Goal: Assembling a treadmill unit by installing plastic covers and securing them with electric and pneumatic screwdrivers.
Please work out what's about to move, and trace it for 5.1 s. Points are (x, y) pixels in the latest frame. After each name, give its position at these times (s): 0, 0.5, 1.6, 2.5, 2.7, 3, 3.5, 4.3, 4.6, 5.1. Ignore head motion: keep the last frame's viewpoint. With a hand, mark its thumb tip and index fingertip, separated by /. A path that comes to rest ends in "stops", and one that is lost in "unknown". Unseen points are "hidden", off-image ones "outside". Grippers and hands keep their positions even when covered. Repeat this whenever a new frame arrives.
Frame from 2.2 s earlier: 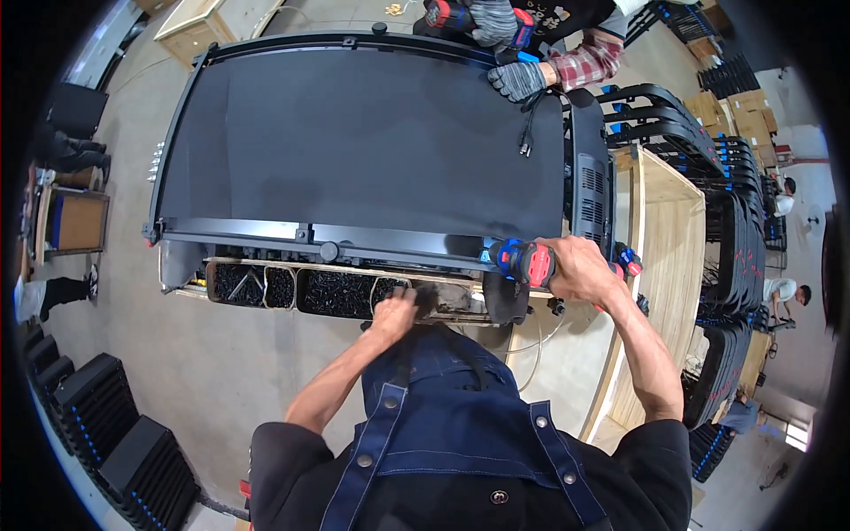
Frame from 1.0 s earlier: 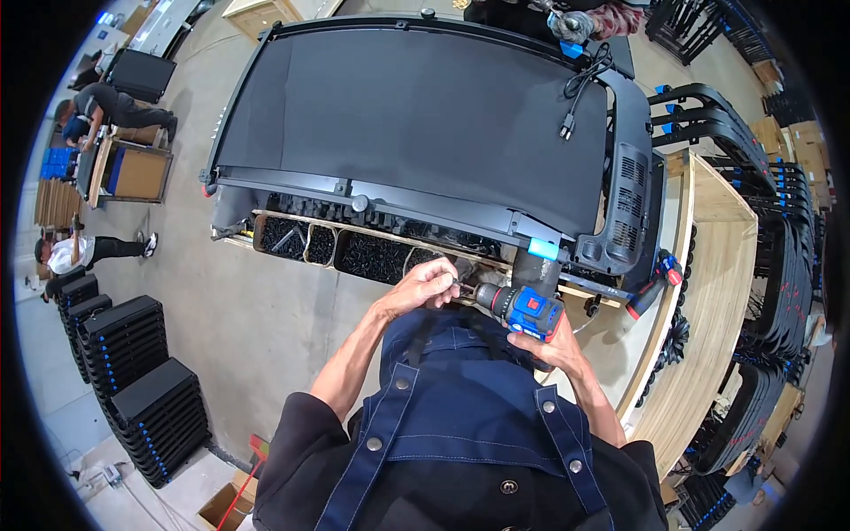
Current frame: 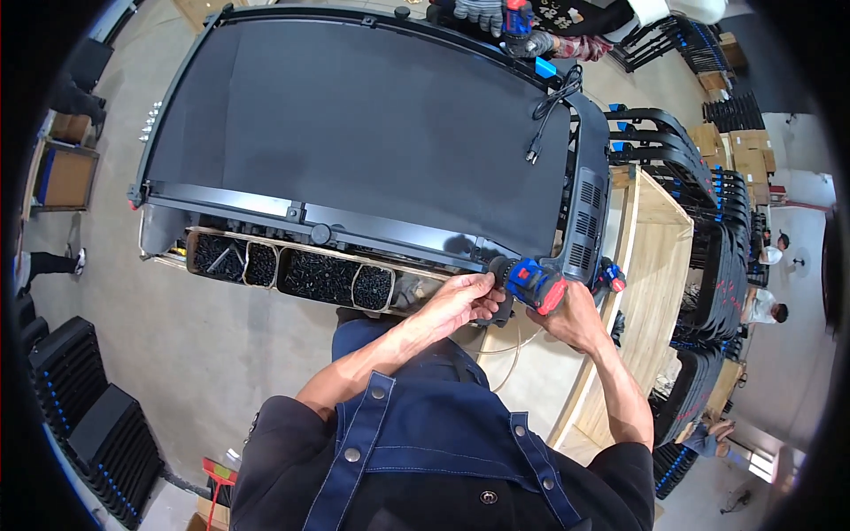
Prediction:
blue and red cordless drill: (534, 283) (525, 272) (446, 308) hidden hidden hidden hidden hidden hidden hidden
assembled black treadmill: (385, 139) (385, 139) (367, 124) (355, 135) (337, 150) (211, 188) (77, 232) (70, 263) (83, 278) (80, 332)
left hand: (488, 274)/(497, 288) (537, 281)/(530, 248) (320, 252)/(341, 230) (271, 227)/(270, 222) (237, 282)/(219, 251) (147, 389)/(96, 338) unknown
right hand: (532, 311)/(539, 292) (537, 298)/(538, 286) (436, 324)/(461, 309) (399, 201)/(384, 191) (440, 242)/(411, 224) (340, 181)/(308, 182) (92, 248)/(92, 260) (55, 273)/(56, 278) (36, 287)/(38, 292) unknown

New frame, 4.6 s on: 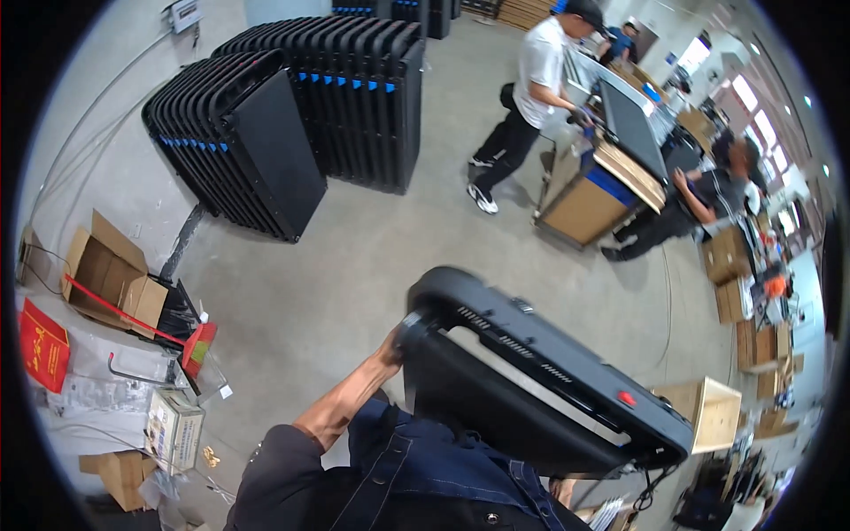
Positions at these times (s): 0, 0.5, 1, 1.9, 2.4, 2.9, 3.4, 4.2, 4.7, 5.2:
assembled black treadmill: (525, 385) (434, 279) (350, 177) (294, 177) stops
left hand: (415, 320)/(431, 318) (303, 248)/(316, 253) (256, 189)/(266, 188) (371, 281)/(376, 290) (450, 372)/(449, 366) (447, 438)/(440, 438) (459, 528)/(458, 521) outside outside outside
right hand: (591, 345)/(581, 340) (449, 136)/(442, 141) (354, 95)/(350, 102) (340, 188)/(345, 191) (296, 343)/(301, 339) outside outside outside outside outside

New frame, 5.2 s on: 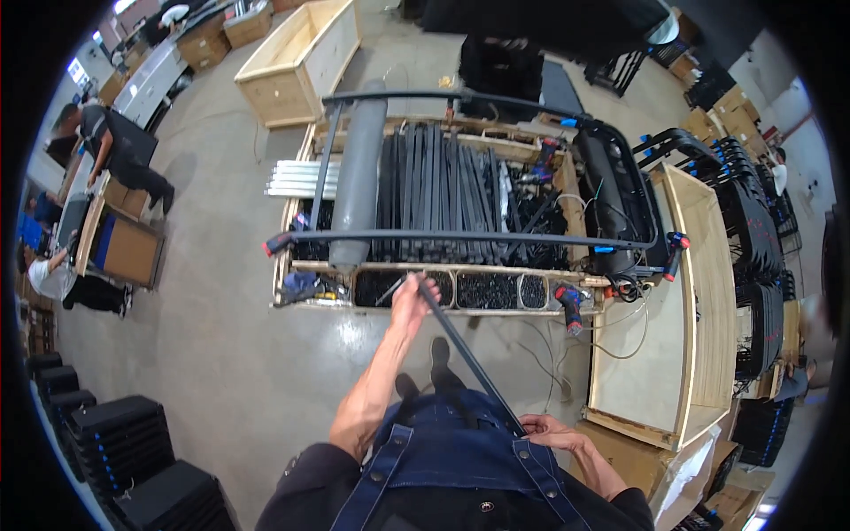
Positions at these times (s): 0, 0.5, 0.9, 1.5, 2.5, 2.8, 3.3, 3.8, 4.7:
long black support bar: (470, 358) (469, 345) (504, 194) (473, 186) hidden hidden hidden hidden hidden
treadmill deck board with running belt: (545, 20) (545, 20) (489, 141) (474, 141) (468, 162) (462, 175) (456, 180) (471, 186) (456, 183)
left hand: (410, 274)/(424, 275) (366, 221)/(413, 217) (462, 211)/(453, 205) (390, 138)/(395, 143) (382, 197)/(394, 199) (363, 224)/(371, 234) (373, 246)/(375, 262) (346, 252)/(356, 243) (417, 332)/(414, 342)
right hand: (524, 437)/(512, 427) (541, 435)/(518, 433) (514, 238)/(517, 219) (475, 200)/(478, 191) (643, 206)/(632, 212) (634, 223)/(631, 240) (622, 235)/(621, 253) (614, 251)/(624, 250) (636, 297)/(644, 297)

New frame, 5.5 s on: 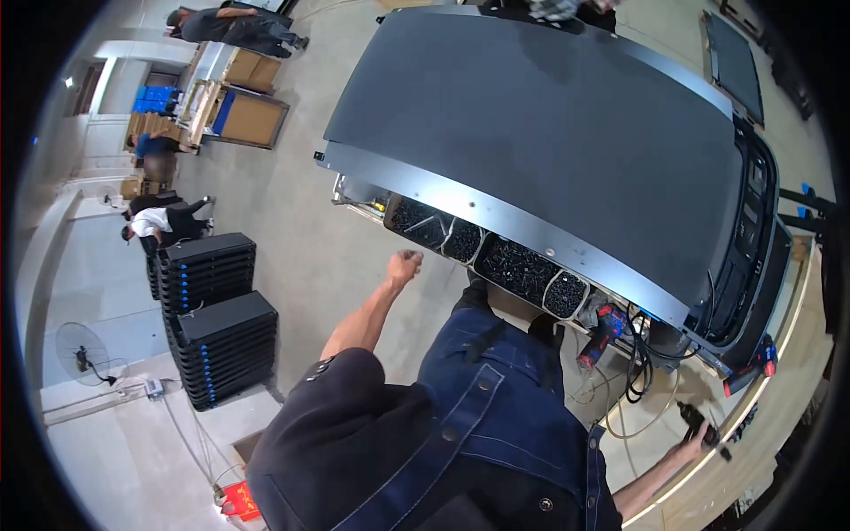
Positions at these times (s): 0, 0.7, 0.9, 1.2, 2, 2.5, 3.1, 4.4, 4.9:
treadmill deck board with running belt: (538, 153) (538, 153) (538, 153) (538, 153) (538, 153) (538, 153) (525, 120) (514, 120) (502, 121)
black pneumatic screwdriver: (700, 427) (600, 488) (595, 457) (567, 341) (562, 306) (458, 199) (449, 167) (413, 218) (406, 187)
left hand: (424, 255)/(422, 259) (434, 215)/(434, 208) (429, 212)/(427, 208) (441, 257)/(455, 255) (477, 282)/(482, 275) (486, 210)/(508, 235) (449, 202)/(459, 202) (449, 196)/(461, 198) (448, 195)/(461, 197)
right hand: (708, 421)/(709, 420) (626, 500)/(635, 475) (627, 467)/(628, 441) (576, 333)/(621, 291) (589, 287)/(610, 270) (453, 195)/(464, 164) (452, 178)/(465, 148) (440, 205)/(449, 181) (437, 191)/(441, 161)

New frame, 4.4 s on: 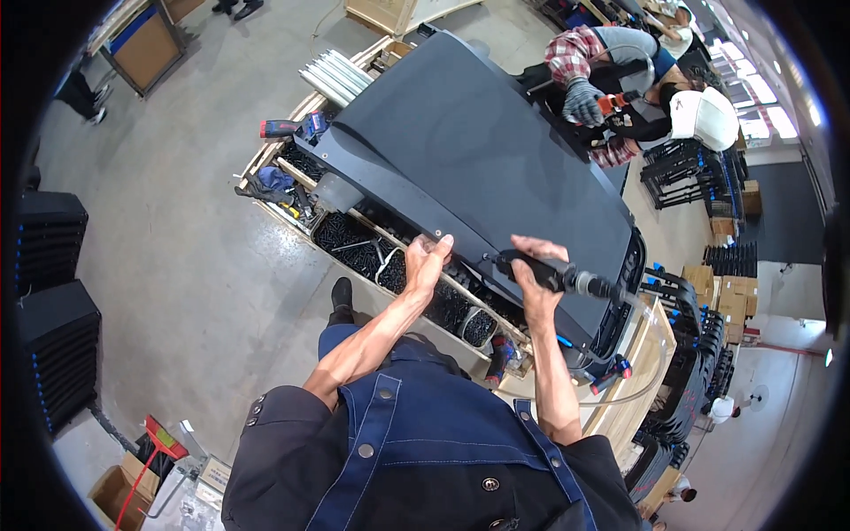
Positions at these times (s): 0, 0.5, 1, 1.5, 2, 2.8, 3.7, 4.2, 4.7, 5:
black pneumatic screwdriver: (551, 275) (553, 251) (555, 260) (540, 260) (544, 264) (544, 264) (546, 257) stops
small metal wrench: (353, 246) (353, 246) (353, 246) (375, 252) (382, 254) (416, 355) (426, 330) (451, 301) (454, 297) (452, 294)
left hand: (448, 235)/(444, 237) (445, 233)/(441, 236) (438, 230)/(435, 233) (370, 250)/(366, 244) (368, 252)/(376, 237) (424, 305)/(426, 304) (444, 279)/(441, 287) (477, 258)/(480, 261) (474, 261)/(472, 261) (475, 258)/(475, 254)
right hand: (516, 258)/(539, 245) (508, 244)/(525, 223) (503, 247)/(519, 224) (489, 275)/(510, 257) (400, 279)/(401, 273) (443, 307)/(443, 298) (509, 271)/(540, 237) (518, 261)/(547, 227) (515, 258)/(538, 236) (514, 258)/(537, 237)

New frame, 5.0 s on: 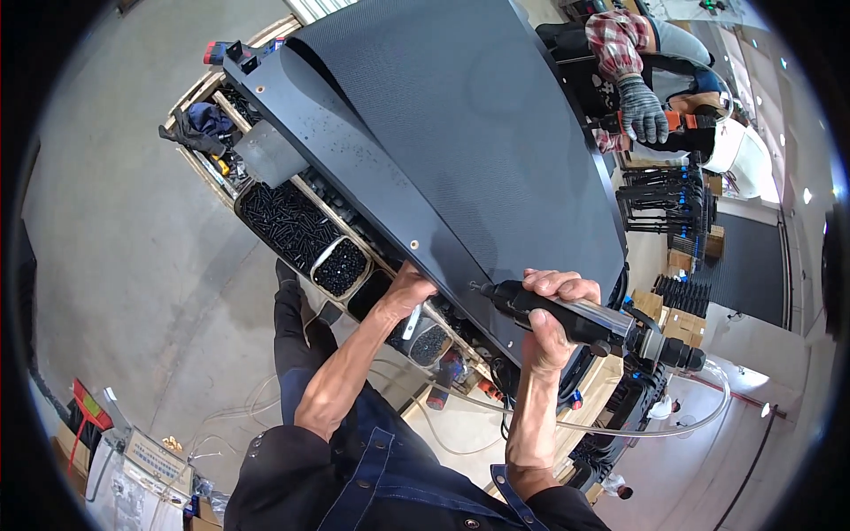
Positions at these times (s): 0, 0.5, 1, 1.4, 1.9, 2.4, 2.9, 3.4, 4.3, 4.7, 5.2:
black pneumatic screwdriver: (580, 320) (583, 305) (586, 318) (551, 454) (515, 426) (512, 404) (512, 404) (512, 404) (512, 404) (512, 404) hidden
small metal wrench: (413, 320) (419, 295) (295, 232) stops
orange pneumatic screwdriver: hidden hidden hidden hidden (474, 380) (474, 380) (469, 384) (491, 426) (531, 495) (551, 492) (569, 453)
left hand: (450, 274)/(451, 270) (409, 276)/(411, 278) (344, 235)/(344, 222) (411, 242)/(424, 251) (366, 306)/(364, 315) (355, 354)/(350, 359) (371, 371)/(359, 371) (364, 311)/(361, 298) (373, 295)/(377, 292) (403, 328)/(410, 322) (482, 401)/(484, 395)
right hand: (530, 319)/(566, 292) (539, 279)/(577, 248) (549, 293)/(590, 278) (562, 447)/(555, 443) (505, 422)/(513, 422) (497, 413)/(498, 410) (462, 376)/(469, 374) (488, 423)/(490, 419) (550, 499)/(547, 481) (562, 492)/(574, 474) (575, 452)/(580, 433)

